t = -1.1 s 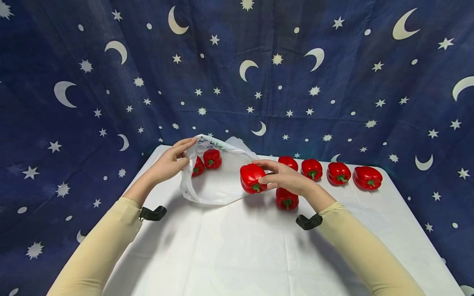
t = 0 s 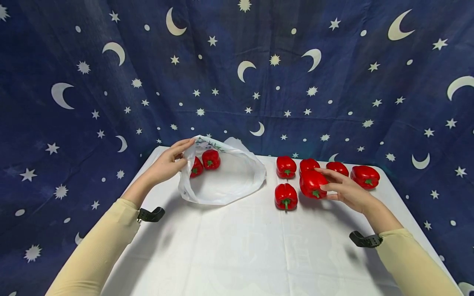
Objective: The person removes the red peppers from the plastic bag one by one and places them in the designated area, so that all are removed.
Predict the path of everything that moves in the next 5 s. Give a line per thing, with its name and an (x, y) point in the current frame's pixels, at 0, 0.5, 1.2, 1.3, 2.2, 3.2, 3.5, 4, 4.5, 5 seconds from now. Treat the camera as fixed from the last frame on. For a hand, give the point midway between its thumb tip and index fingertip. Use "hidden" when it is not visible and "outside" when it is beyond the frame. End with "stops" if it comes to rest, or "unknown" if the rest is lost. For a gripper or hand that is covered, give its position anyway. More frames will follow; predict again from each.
red bell pepper: (313, 184) (316, 194) (315, 199) stops
right hand: (321, 179) (324, 188) (321, 192) (321, 192) (322, 193) (334, 187) (333, 179) (290, 182) (239, 181) (220, 171)

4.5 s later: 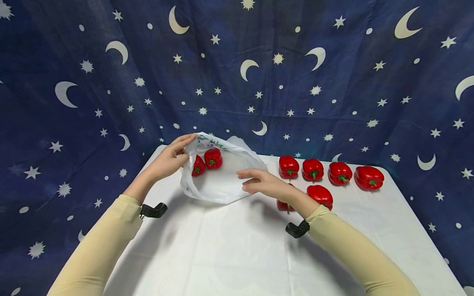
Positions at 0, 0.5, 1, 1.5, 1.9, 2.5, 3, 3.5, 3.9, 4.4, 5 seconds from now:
red bell pepper: (213, 159) (213, 159) (213, 159) (212, 158) (213, 158) (213, 158) (216, 163) (217, 170) (218, 171) (229, 175) (270, 178)
right hand: (241, 181) (222, 171) (221, 159) (219, 155) (217, 154) (215, 153) (217, 157) (219, 163) (218, 165) (229, 168) (273, 172)

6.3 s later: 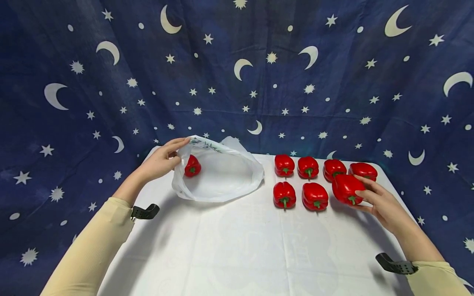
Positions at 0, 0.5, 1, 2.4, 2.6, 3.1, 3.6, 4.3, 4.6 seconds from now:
red bell pepper: (348, 189) (346, 197) stops
left hand: (187, 149) (185, 149) (185, 149) (176, 147) (175, 147) (176, 149) stops
right hand: (357, 184) (355, 192) (354, 193) (302, 180) (248, 195) (207, 178) (204, 166) (197, 158) (195, 157)

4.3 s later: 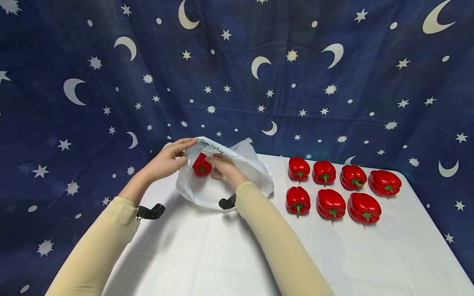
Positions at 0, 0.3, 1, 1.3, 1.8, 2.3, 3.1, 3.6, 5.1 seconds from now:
red bell pepper: (202, 165) (202, 166) (205, 166) (213, 170) (215, 173) (217, 176) (244, 188) (286, 186) (406, 206)
right hand: (210, 157) (207, 156) (206, 159) (214, 163) (214, 165) (216, 170) (245, 180) (290, 177) (414, 197)

